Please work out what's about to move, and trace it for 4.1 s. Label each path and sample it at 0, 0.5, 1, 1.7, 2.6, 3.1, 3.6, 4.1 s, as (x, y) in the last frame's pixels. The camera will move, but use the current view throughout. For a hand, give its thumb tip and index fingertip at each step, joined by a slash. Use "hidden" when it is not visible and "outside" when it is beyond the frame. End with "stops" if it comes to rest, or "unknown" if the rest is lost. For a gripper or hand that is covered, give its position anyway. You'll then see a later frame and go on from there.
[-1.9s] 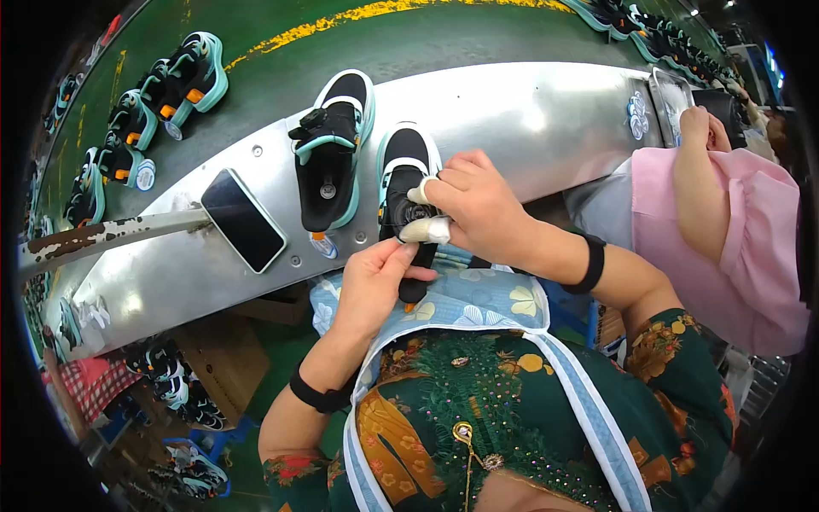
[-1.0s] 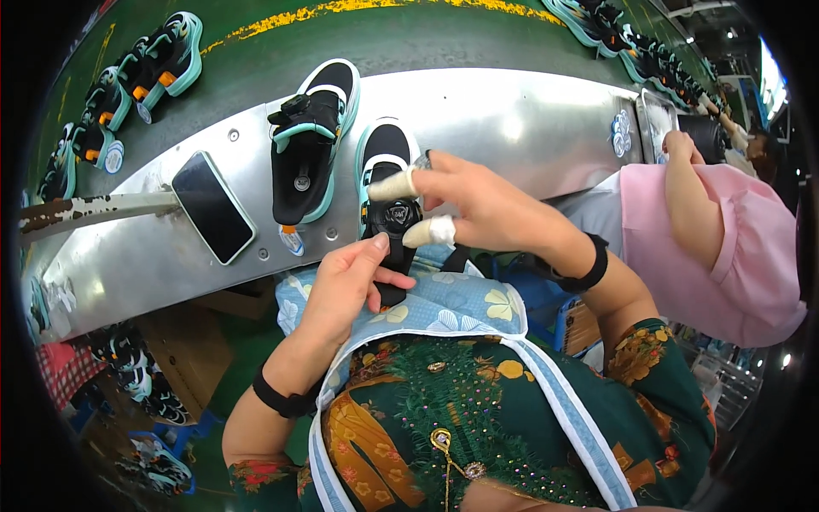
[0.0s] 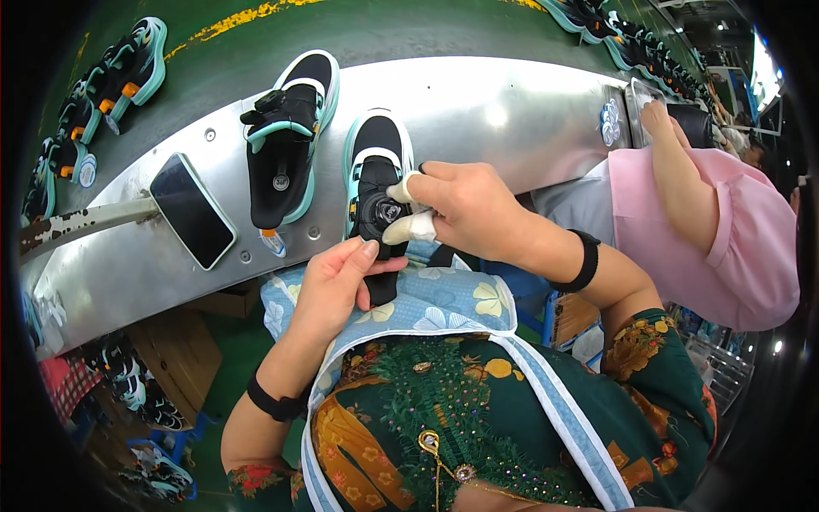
black and mint sneaker: (379, 198) (379, 194) (410, 152) (474, 120) stops
black and mint sneaker: (289, 141) (289, 141) (290, 134) (335, 200) (333, 195) (335, 200) (334, 199) (343, 195)
left hand: (370, 239)/(392, 252) (385, 231)/(400, 247) (268, 170)/(240, 129) (290, 197)/(294, 186) (328, 237)/(337, 248) (346, 246)/(360, 254) (349, 245)/(364, 257) (357, 236)/(373, 247)
right hand: (406, 223)/(395, 193) (406, 222)/(393, 187) (418, 185)/(398, 157) (357, 210)/(326, 191) (362, 222)/(310, 211) (364, 223)/(342, 195) (355, 218)/(361, 199) (364, 212)/(353, 182)

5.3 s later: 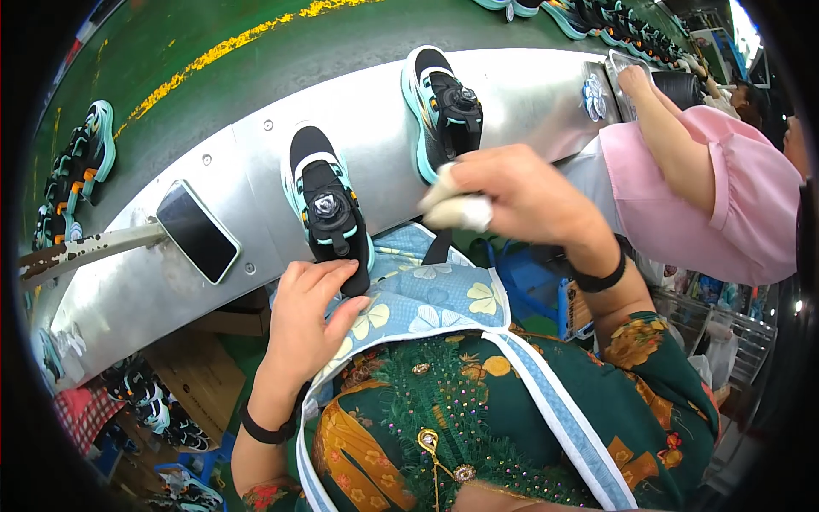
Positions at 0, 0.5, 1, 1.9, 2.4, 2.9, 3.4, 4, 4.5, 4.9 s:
black and mint sneaker: (443, 113) (443, 113) (443, 113) (414, 126) (189, 27) (183, 64) stops
black and mint sneaker: (326, 205) (328, 207) (332, 207) (353, 129) (141, 40) (146, 82) stops
black and mint sneaker: hidden hidden hidden outside outside (378, 35) (294, 224) (313, 216) (329, 203) (349, 193)
black and mint sneaker: hidden hidden hidden outside outside (290, 107) (287, 149) stops
left hand: (353, 296)/(347, 263) (313, 244)/(342, 244) (321, 236)/(345, 245) (427, 201)/(445, 172) (159, 65)/(157, 37) (284, 146)/(240, 124) (326, 296)/(318, 293) (307, 246)/(316, 249) (337, 239)/(353, 235) (347, 228)/(362, 228)
right hand: (445, 221)/(442, 202) (326, 241)/(318, 216) (349, 242)/(312, 214) (467, 112)/(448, 93) outside (352, 158)/(347, 122) (354, 235)/(287, 194) (360, 214)/(309, 207) (350, 214)/(335, 184) (362, 216)/(355, 184)

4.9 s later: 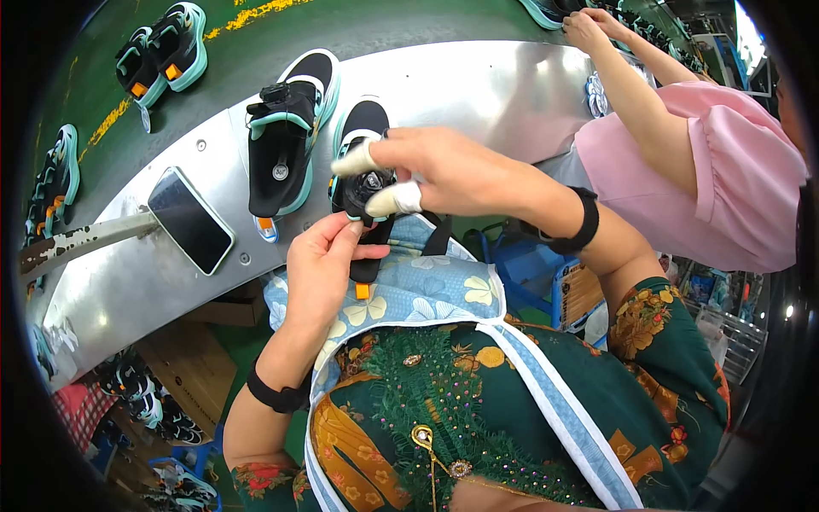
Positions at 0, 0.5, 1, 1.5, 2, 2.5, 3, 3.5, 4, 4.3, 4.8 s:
black and mint sneaker: (362, 186) (363, 182) (364, 183) (367, 180) (378, 184) (380, 181) (382, 180) (472, 111) stops
black and mint sneaker: (289, 134) (289, 134) (289, 134) (289, 134) (289, 134) (289, 134) (289, 134) (324, 207) (337, 196) (315, 192) (316, 204)
left hand: (356, 224)/(371, 223) (358, 219)/(371, 215) (356, 220)/(371, 215) (356, 208)/(376, 224) (363, 211)/(382, 227) (372, 213)/(395, 217) (233, 170)/(219, 138) (284, 221)/(284, 193) (307, 255)/(314, 247) (307, 266)/(326, 243) (309, 242)/(324, 249)
right hand: (375, 210)/(366, 176) (373, 200)/(358, 168) (372, 206)/(370, 173) (386, 207)/(354, 165) (377, 209)/(368, 188) (384, 208)/(388, 169) (379, 221)/(358, 180) (345, 209)/(287, 165) (357, 214)/(318, 185) (340, 210)/(295, 203) (324, 224)/(297, 198)

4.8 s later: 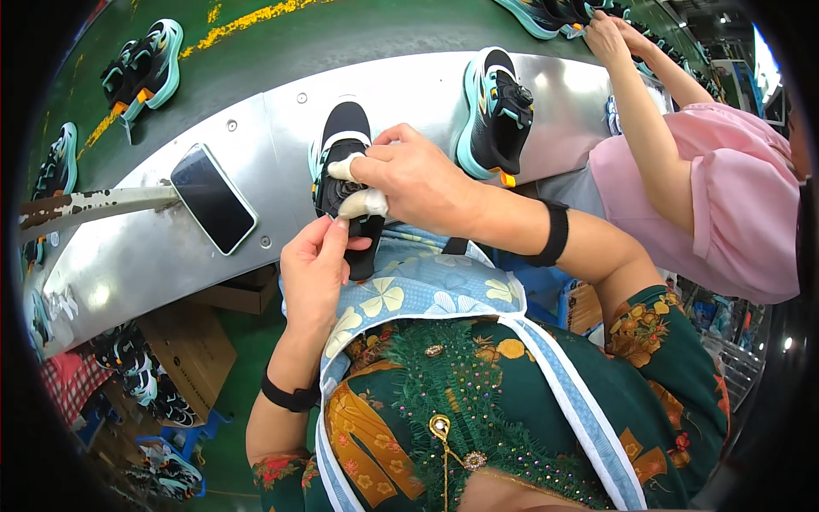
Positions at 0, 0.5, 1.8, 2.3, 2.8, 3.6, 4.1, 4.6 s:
black and mint sneaker: (495, 114) (495, 114) (495, 114) (495, 114) (495, 114) (462, 102) outside (233, 43)
black and mint sneaker: (346, 188) (350, 184) (363, 184) (357, 184) (360, 186) (344, 141) outside (168, 61)
black and mint sneaker: (529, 17) (529, 17) (529, 17) (529, 17) (529, 17) (529, 17) outside (399, 19)
left hand: (343, 215)/(356, 225) (354, 218)/(366, 231) (374, 211)/(386, 228) (371, 213)/(383, 226) (360, 214)/(377, 224) (413, 239)/(448, 170) outside (373, 107)/(311, 74)
right hand: (360, 199)/(337, 171) (377, 195)/(366, 174) (377, 192)/(369, 176) (382, 205)/(358, 177) (406, 158)/(394, 139) (506, 206)/(477, 174) outside (446, 101)/(459, 72)

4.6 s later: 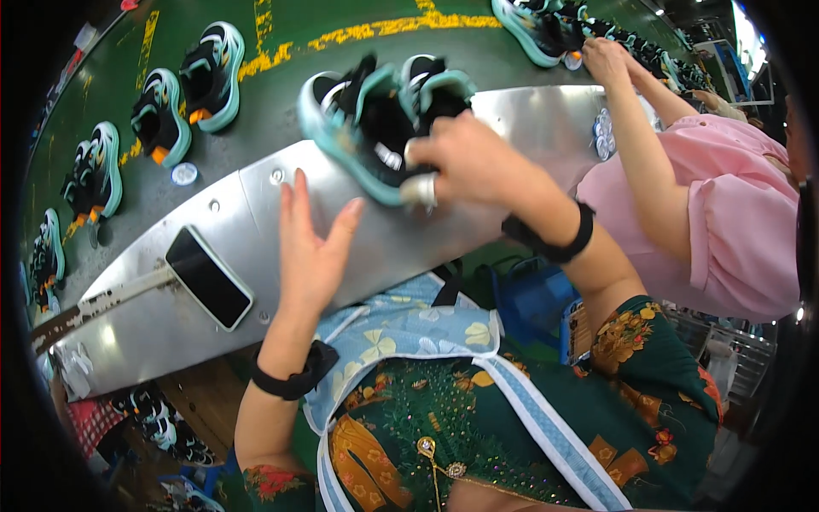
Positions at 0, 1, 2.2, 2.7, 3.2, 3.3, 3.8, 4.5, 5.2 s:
black and mint sneaker: (361, 128) (341, 272) (350, 266) (346, 263) (350, 262) stops
black and mint sneaker: (438, 97) (400, 212) stops
left hand: (351, 207)/(299, 175) (316, 285)/(320, 257) (353, 289)/(366, 294) (351, 287)/(364, 295) (354, 283)/(368, 293) (355, 283)/(369, 293) (355, 288)/(370, 295) (349, 284)/(369, 289) (352, 278)/(371, 286)
right hand: (408, 195)/(418, 163) (359, 276)/(325, 255) (363, 286)/(354, 261) (353, 277)/(353, 250) (364, 286)/(366, 262) (360, 280)/(359, 257) (360, 272)/(351, 254) (352, 282)/(342, 265) (376, 272)/(344, 252)

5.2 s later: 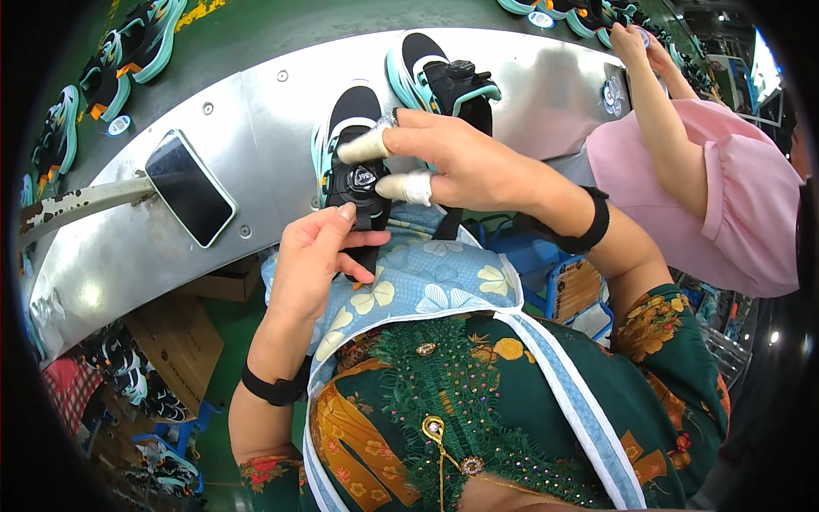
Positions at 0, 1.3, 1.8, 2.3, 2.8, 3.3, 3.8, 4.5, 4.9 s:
black and mint sneaker: (354, 177) (270, 141) stops
black and mint sneaker: (443, 84) (390, 152) (399, 162) (393, 151) (385, 143) (402, 145) (404, 143) (410, 136) (383, 126)
left hand: (351, 202)/(375, 216) (375, 203)/(375, 196) (377, 190)/(382, 204) (377, 187)/(388, 195) (375, 188)/(389, 194) (390, 187)/(403, 190) (392, 187)/(406, 186) (404, 194)/(413, 195) (391, 285)/(376, 238)
right hand: (390, 194)/(345, 159) (403, 161)/(357, 118) (419, 173)/(375, 146) (397, 173)/(397, 140) (396, 162)/(383, 133) (408, 169)/(394, 133) (410, 158)/(404, 122) (420, 160)/(392, 119) (432, 139)/(413, 109)

